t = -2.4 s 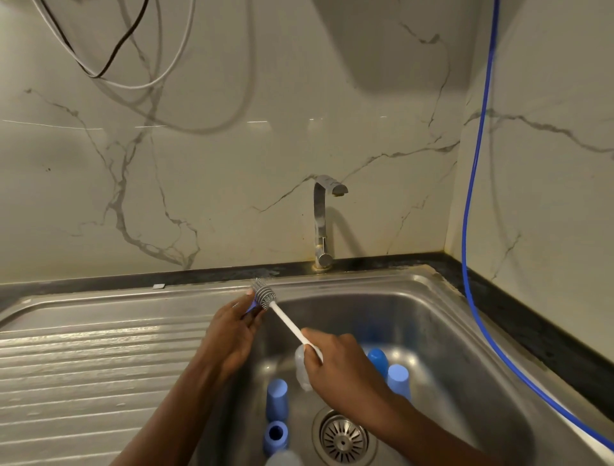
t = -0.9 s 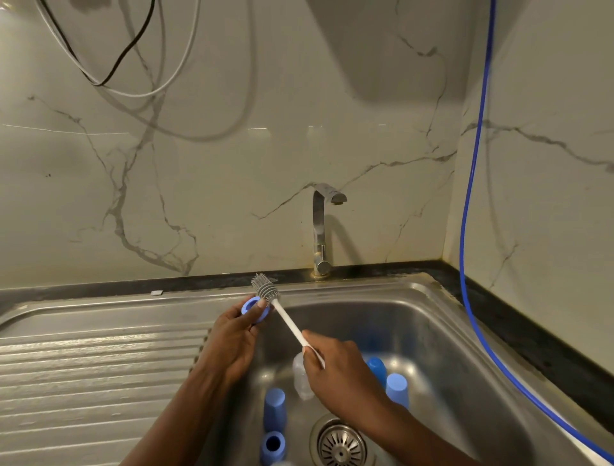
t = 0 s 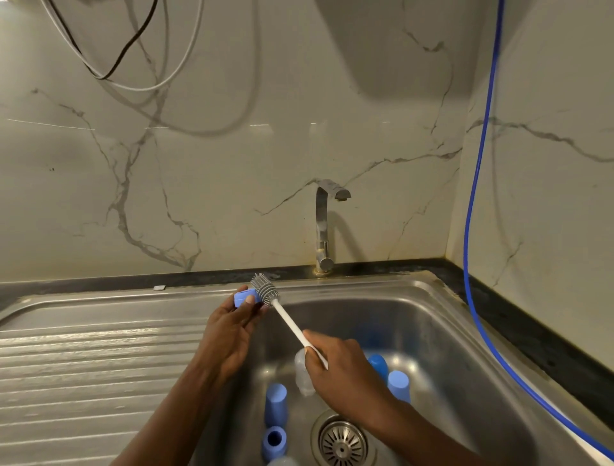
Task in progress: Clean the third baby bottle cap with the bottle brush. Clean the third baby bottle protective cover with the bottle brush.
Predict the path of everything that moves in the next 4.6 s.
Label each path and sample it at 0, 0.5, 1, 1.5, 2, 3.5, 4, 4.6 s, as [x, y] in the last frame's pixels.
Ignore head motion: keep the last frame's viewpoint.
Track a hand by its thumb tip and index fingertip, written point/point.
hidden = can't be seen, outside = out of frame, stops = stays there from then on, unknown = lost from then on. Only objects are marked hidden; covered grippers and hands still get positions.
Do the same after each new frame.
white and grey bottle brush: [318, 355] [324, 344] [309, 350] [327, 354] [394, 326] [398, 324] [391, 318] [338, 350]
light blue bottle cap ring: [248, 298] [272, 300] [257, 302] [256, 301] [300, 324] [417, 427] stops
light blue bottle protective cover: [399, 385] [399, 385] [399, 385] [399, 385] [399, 385] [402, 390] [339, 328] [263, 303]
left hand: [251, 299]/[256, 289] [256, 300]/[271, 293] [245, 296]/[262, 288] [249, 300]/[257, 294] [304, 327]/[308, 313] [390, 392]/[406, 360] [336, 320]/[345, 307] [256, 301]/[253, 297]
right hand: [308, 345]/[313, 357] [317, 334]/[315, 347] [299, 341]/[294, 344] [319, 344]/[324, 357] [394, 322]/[381, 321] [390, 315]/[384, 310] [382, 310]/[376, 307] [324, 348]/[319, 350]

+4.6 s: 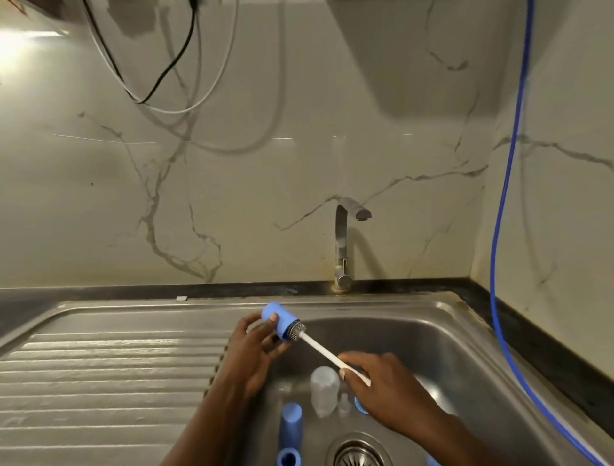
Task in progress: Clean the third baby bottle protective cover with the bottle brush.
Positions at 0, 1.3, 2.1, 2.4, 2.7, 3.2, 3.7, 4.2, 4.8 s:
white and grey bottle brush: [356, 374] [324, 377] [331, 374] [331, 381] [329, 381] [326, 380] [334, 381] [336, 371] [332, 383]
light blue bottle protective cover: [281, 321] [275, 303] [286, 315] [291, 324] [284, 312] [288, 317] [294, 325] [290, 311] [286, 321]
left hand: [274, 318]/[271, 313] [262, 307]/[279, 302] [280, 324]/[283, 311] [284, 314]/[296, 324] [275, 314]/[287, 317] [280, 318]/[293, 321] [289, 316]/[298, 324] [280, 320]/[291, 318] [277, 323]/[288, 323]
right hand: [341, 370]/[337, 372] [312, 363]/[293, 370] [329, 365]/[319, 377] [326, 375]/[324, 388] [320, 364]/[304, 373] [319, 365]/[305, 375] [325, 371]/[323, 377] [333, 362]/[331, 370] [324, 374]/[321, 383]

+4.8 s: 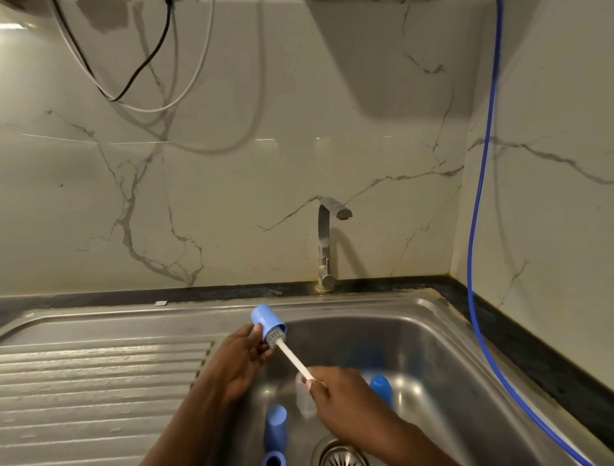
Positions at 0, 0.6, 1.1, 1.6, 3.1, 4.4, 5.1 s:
white and grey bottle brush: [316, 383] [313, 378] [305, 382] [308, 394] [319, 369] [314, 376] [319, 370]
light blue bottle protective cover: [269, 323] [269, 310] [257, 305] [267, 321] [269, 320] [255, 323] [266, 327]
left hand: [260, 325]/[271, 325] [259, 319]/[274, 318] [256, 306]/[280, 305] [268, 313]/[282, 319] [264, 318]/[262, 306] [251, 320]/[251, 313] [276, 324]/[266, 314]
right hand: [307, 375]/[304, 384] [308, 363]/[295, 376] [298, 362]/[274, 371] [301, 375]/[285, 387] [314, 358]/[300, 319] [305, 369]/[291, 330] [313, 362]/[300, 323]

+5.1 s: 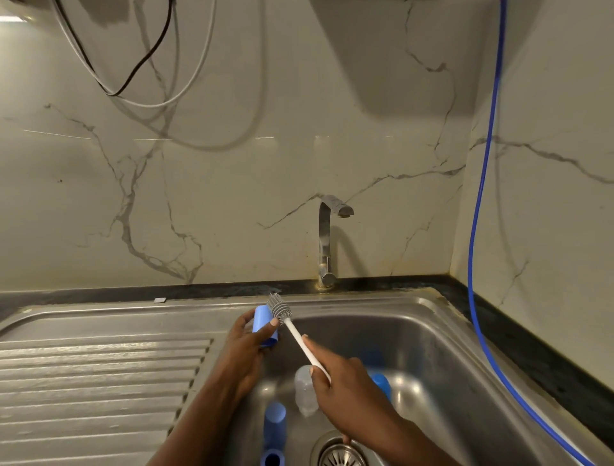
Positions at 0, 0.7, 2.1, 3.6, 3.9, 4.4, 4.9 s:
light blue bottle protective cover: [266, 325] [279, 316] [268, 318] [258, 315] [283, 318] [259, 316] [271, 324]
left hand: [276, 321]/[266, 311] [279, 313]/[281, 310] [267, 309]/[272, 304] [254, 312]/[261, 313] [278, 316]/[284, 315] [257, 314]/[267, 313] [277, 317]/[273, 313]
right hand: [313, 360]/[301, 320] [314, 348]/[308, 308] [311, 354]/[298, 315] [306, 359]/[293, 320] [317, 351]/[303, 313] [310, 359]/[296, 321] [313, 356]/[301, 318]

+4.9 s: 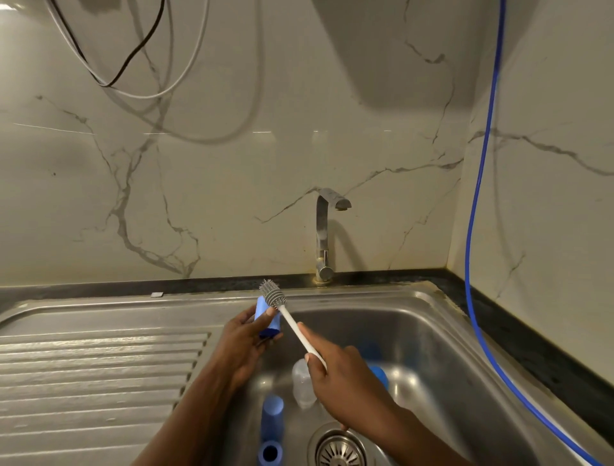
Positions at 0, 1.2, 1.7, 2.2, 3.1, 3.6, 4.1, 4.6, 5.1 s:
white and grey bottle brush: [316, 356] [317, 357] [308, 366] [318, 353] [317, 356] [330, 353] [323, 351] [328, 353] [400, 352]
light blue bottle protective cover: [268, 317] [263, 308] [251, 315] [273, 317] [266, 310] [276, 316] [263, 311] [267, 312] [292, 323]
left hand: [274, 310]/[270, 306] [257, 303]/[264, 302] [248, 310]/[257, 312] [270, 302]/[281, 309] [265, 302]/[274, 306] [270, 317]/[274, 299] [266, 316]/[265, 291] [267, 321]/[270, 296] [290, 326]/[286, 291]
right hand: [310, 349]/[298, 311] [311, 350]/[297, 312] [301, 359]/[287, 321] [308, 349]/[294, 313] [308, 349]/[296, 313] [323, 347]/[308, 314] [312, 343]/[298, 310] [317, 343]/[299, 312] [383, 332]/[376, 337]

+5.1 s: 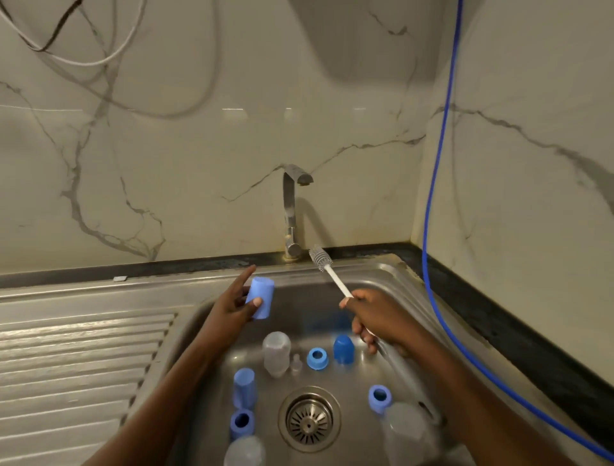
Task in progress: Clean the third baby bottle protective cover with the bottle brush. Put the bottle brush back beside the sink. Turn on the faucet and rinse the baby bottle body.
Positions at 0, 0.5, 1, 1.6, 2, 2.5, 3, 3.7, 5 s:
white and grey bottle brush: [363, 319] [383, 332] [385, 329] [388, 278] [501, 257] [502, 321] [494, 332] [489, 336] [493, 340]
light blue bottle protective cover: [260, 298] [353, 344] [366, 367] [362, 374] stops
left hand: [259, 301]/[254, 268] [346, 349]/[349, 326] [360, 370]/[361, 351] [310, 350]/[315, 311] [275, 307]/[272, 283] [256, 316]/[251, 294] [240, 311]/[234, 292] [238, 314]/[231, 294] [260, 389]/[262, 367]
right hand: [347, 301]/[341, 307] [370, 316]/[369, 321] [371, 314]/[368, 317] [372, 255]/[384, 277] [477, 233]/[478, 241] [472, 299]/[484, 293] [471, 316]/[483, 307] [459, 316]/[478, 309] [314, 334]/[308, 336]

